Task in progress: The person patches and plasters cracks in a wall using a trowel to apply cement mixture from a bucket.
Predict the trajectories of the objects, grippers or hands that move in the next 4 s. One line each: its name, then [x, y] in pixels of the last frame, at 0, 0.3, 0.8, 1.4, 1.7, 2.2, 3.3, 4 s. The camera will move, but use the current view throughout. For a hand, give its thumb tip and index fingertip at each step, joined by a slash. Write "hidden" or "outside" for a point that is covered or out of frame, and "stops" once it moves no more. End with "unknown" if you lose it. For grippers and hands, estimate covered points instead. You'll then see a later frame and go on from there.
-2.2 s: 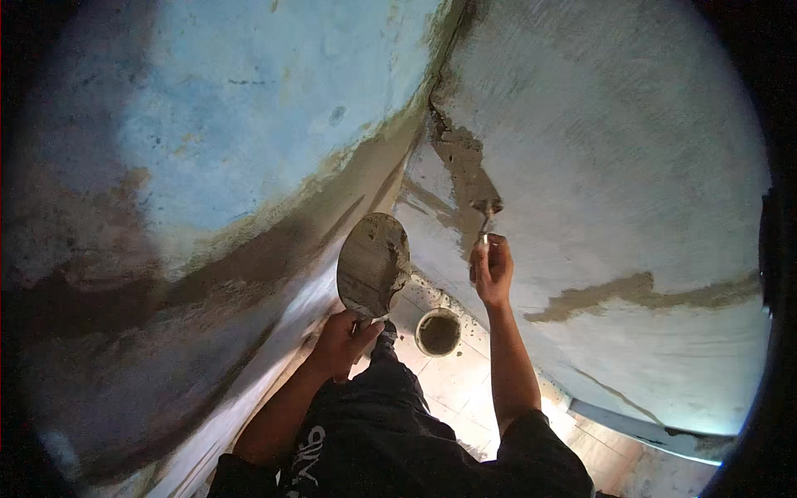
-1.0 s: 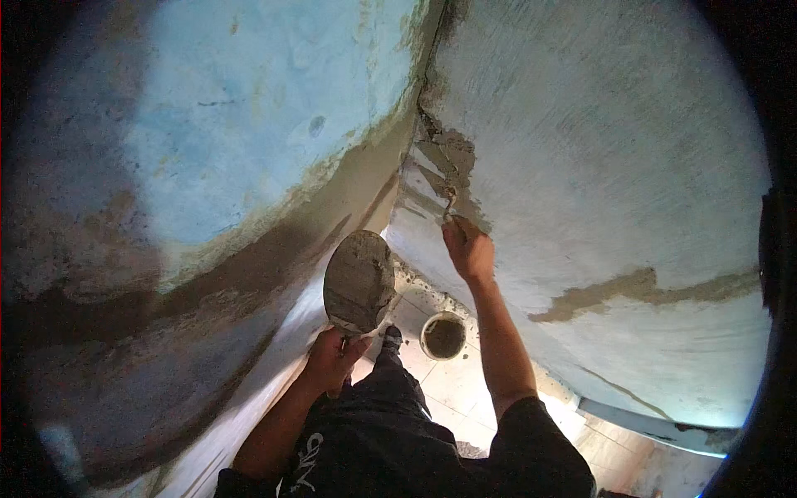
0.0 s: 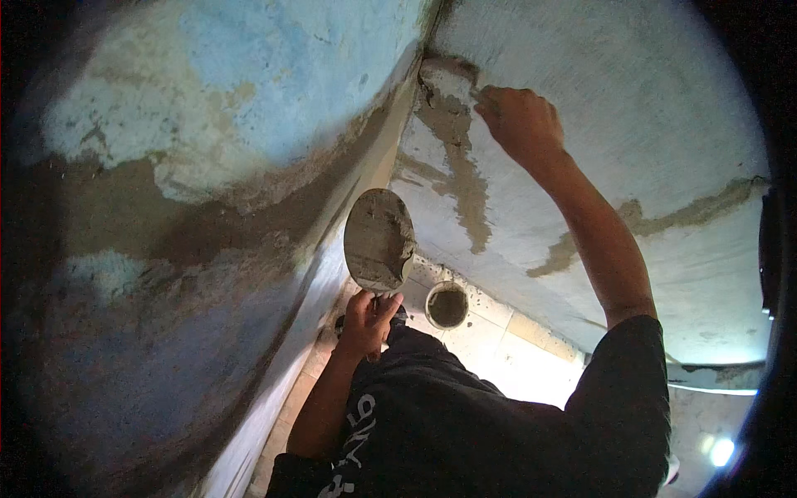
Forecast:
large oval-bladed trowel: [379, 250] [391, 238] [449, 231] [501, 225] [507, 221] [504, 189] [478, 183] [395, 249]
small pointed trowel: [463, 78] [492, 145] [502, 245] [537, 243] [514, 231] [524, 251] [495, 230] [470, 167]
left hand: [398, 299]/[393, 303] [409, 288]/[399, 294] [451, 279]/[435, 284] [490, 273]/[473, 281] [501, 272]/[481, 280] [489, 242]/[466, 250] [475, 243]/[461, 253] [410, 297]/[401, 303]
right hand: [485, 110]/[497, 108] [520, 181]/[513, 184] [538, 271]/[519, 282] [518, 267]/[531, 259] [502, 254]/[513, 256] [503, 281]/[505, 273] [504, 265]/[500, 275] [474, 200]/[481, 191]

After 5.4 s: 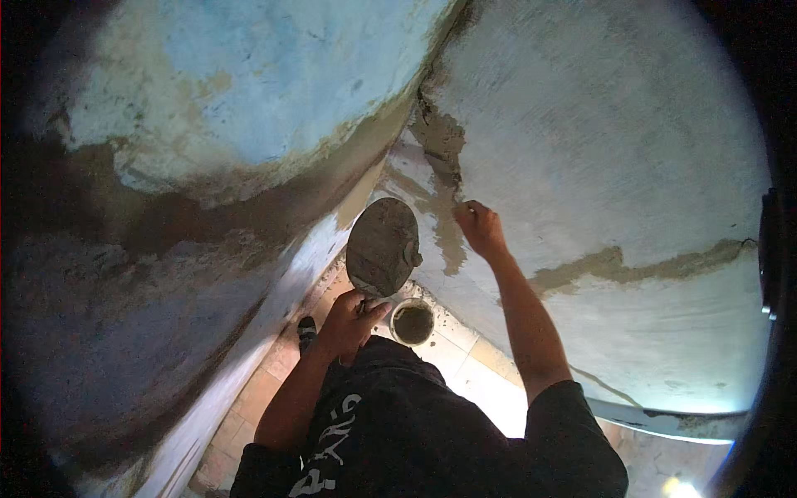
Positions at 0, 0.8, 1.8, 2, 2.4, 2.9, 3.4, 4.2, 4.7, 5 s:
large oval-bladed trowel: [381, 256] [380, 256] [403, 227] [400, 230] [406, 251] [386, 245] [437, 263] [417, 265] [416, 270] [413, 274]
small pointed trowel: [453, 183] [450, 203] [478, 247] [469, 258] [453, 249] [466, 234] [473, 207] [447, 221] stops
left hand: [387, 307]/[378, 313] [386, 304]/[376, 309] [406, 285]/[394, 295] [405, 285]/[393, 295] [404, 304]/[392, 308] [380, 299]/[374, 303] [419, 327]/[410, 326] [396, 324]/[383, 320] stops
right hand: [454, 215]/[461, 217] [448, 242]/[453, 238] [493, 287]/[483, 279] [499, 289]/[483, 284] [488, 290]/[481, 273] [490, 282]/[491, 266] [469, 274]/[473, 251] [461, 285]/[465, 266] [457, 288]/[469, 283] [454, 294]/[460, 284]

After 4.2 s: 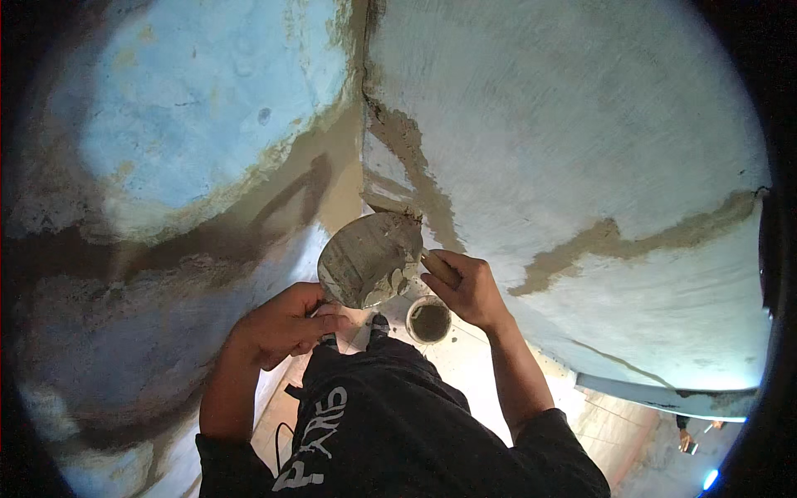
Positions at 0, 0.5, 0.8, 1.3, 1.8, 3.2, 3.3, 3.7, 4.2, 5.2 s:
large oval-bladed trowel: [366, 265] [371, 270] [377, 273] [371, 249] [367, 249] [341, 267] [341, 267] [340, 268] [340, 271] [355, 266]
small pointed trowel: [405, 217] [395, 214] [402, 218] [414, 270] [459, 223] [422, 189] [424, 188] [437, 178] [441, 190] [446, 222]
left hand: [349, 323]/[339, 320] [355, 321]/[343, 321] [361, 324]/[355, 324] [361, 307]/[347, 314] [358, 303]/[346, 304] [337, 314]/[328, 319] [338, 314]/[330, 319] [338, 316]/[329, 318] [337, 318]/[328, 323] [352, 312]/[340, 321]
right hand: [427, 280]/[431, 259] [422, 283]/[435, 277] [422, 289]/[429, 279] [419, 293]/[423, 280] [467, 273]/[473, 253] [423, 226]/[431, 214] [425, 224]/[432, 212] [445, 218]/[448, 204] [440, 227]/[447, 216] [442, 260]/[451, 246]

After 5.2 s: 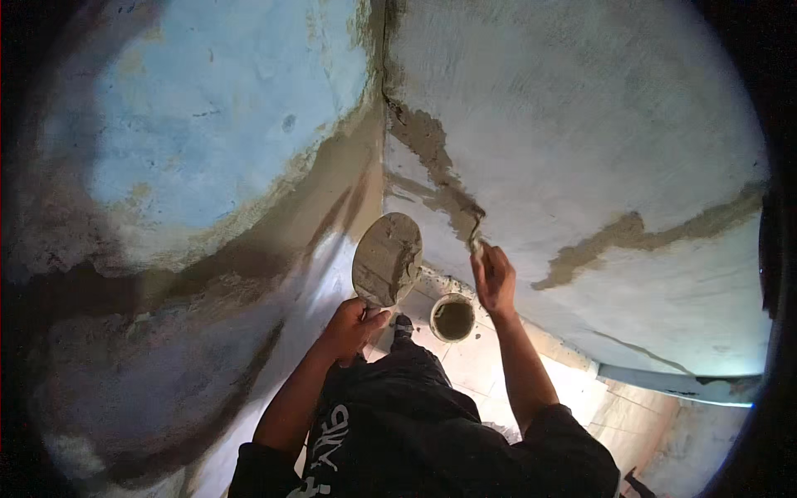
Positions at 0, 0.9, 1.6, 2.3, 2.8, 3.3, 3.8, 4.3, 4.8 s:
large oval-bladed trowel: [385, 268] [392, 260] [367, 271] [367, 271] [374, 269] [370, 273] [369, 271] stops
small pointed trowel: [474, 218] [464, 241] [459, 181] [459, 181] [457, 145] [464, 143] [460, 139] [447, 141] [456, 185]
right hand: [473, 257]/[481, 242] [486, 281]/[493, 264] [465, 219]/[474, 210] [471, 217]/[478, 205] [477, 186]/[484, 173] [480, 187]/[489, 174] [480, 188]/[486, 170] [472, 174]/[479, 161] [457, 218]/[469, 212]

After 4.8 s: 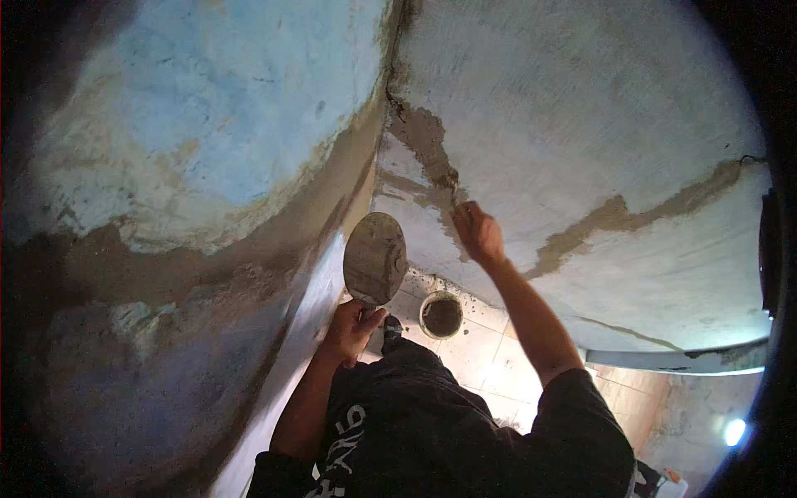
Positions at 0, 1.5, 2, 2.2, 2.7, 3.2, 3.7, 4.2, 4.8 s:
large oval-bladed trowel: [374, 265] [365, 293] stops
small pointed trowel: [453, 186] [422, 176] [432, 177] [434, 186] [426, 189] [426, 178] [442, 161] [408, 167] [434, 162]
left hand: [384, 314]/[374, 318] [377, 333]/[373, 324] [375, 338]/[373, 336] [374, 337]/[370, 331] [377, 333]/[373, 330] [378, 333]/[375, 334] [376, 331]/[375, 328] [376, 335]/[373, 337] [375, 332]/[370, 330]
right hand: [456, 216]/[466, 210] [418, 204]/[424, 213] [419, 206]/[425, 213] [421, 209]/[428, 218] [422, 214]/[430, 223] [420, 204]/[427, 214] [424, 193]/[432, 198] [406, 195]/[415, 202] [418, 192]/[426, 200]

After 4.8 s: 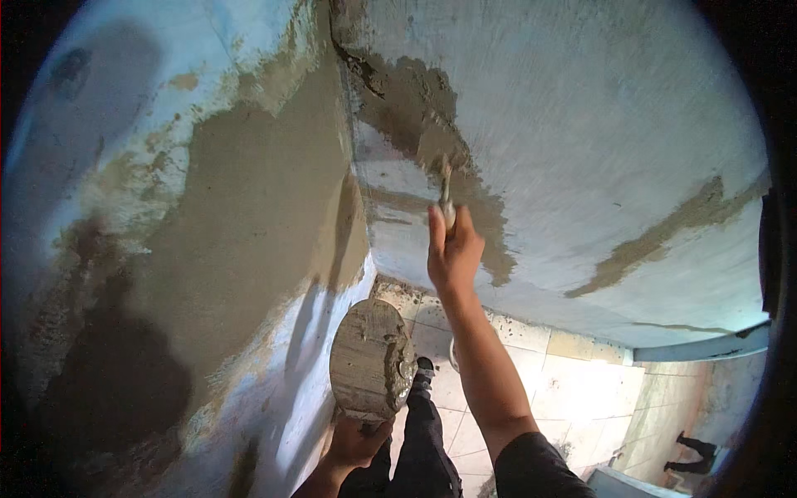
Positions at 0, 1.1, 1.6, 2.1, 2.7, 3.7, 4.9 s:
large oval-bladed trowel: [371, 366] [373, 368] [372, 371] [377, 371] [377, 374] [379, 368] [396, 373]
small pointed trowel: [443, 161] [437, 156] [454, 169] [456, 170] [507, 178] [395, 190] [407, 193]
left hand: [390, 420]/[384, 417] [392, 424]/[391, 419] [395, 423]/[390, 418] [393, 426]/[392, 420] [393, 423]/[393, 417] [395, 422]/[395, 417] [414, 424]/[410, 421]
right hand: [427, 210]/[440, 220] [428, 205]/[442, 221] [435, 217]/[449, 230] [438, 216]/[450, 228] [489, 224]/[498, 236] [406, 228]/[426, 233] [418, 235]/[438, 243]

